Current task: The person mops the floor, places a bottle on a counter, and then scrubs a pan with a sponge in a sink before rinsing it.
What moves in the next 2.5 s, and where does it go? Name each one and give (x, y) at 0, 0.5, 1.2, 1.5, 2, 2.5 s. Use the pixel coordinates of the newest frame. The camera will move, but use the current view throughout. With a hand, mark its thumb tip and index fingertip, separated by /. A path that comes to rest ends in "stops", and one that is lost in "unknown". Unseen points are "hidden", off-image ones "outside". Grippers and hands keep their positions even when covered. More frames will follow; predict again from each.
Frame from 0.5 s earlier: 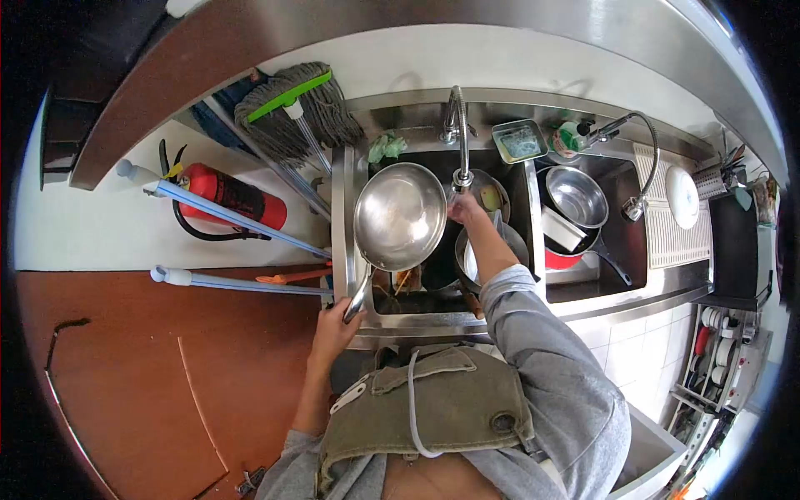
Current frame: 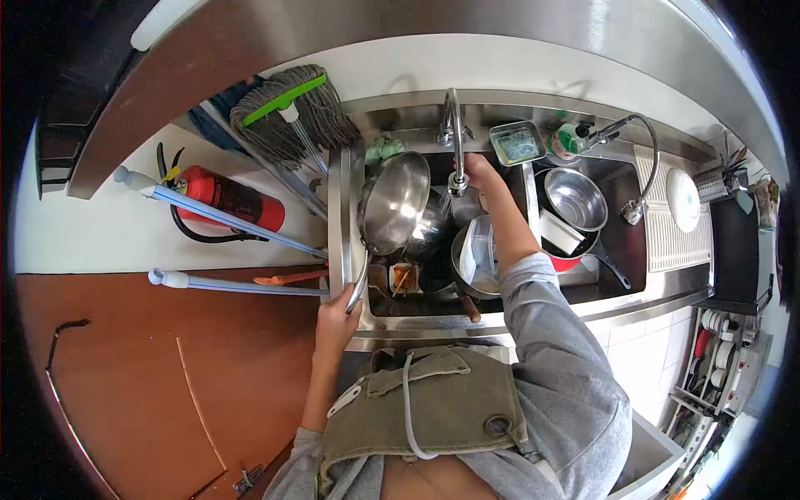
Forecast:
stainless steel frying pan: (394, 205) (425, 224) (461, 224) (437, 209) (428, 210) (404, 242)
left hand: (362, 302)/(355, 287) (404, 292)/(401, 296) (423, 284)/(417, 288) (419, 275)/(412, 281) (412, 273)/(405, 281) (382, 319)/(375, 306)
right hand: (458, 157)/(451, 160) (439, 206)/(441, 187) (426, 207)/(432, 185) (443, 215)/(449, 194) (446, 203)/(450, 180) (465, 131)/(456, 136)

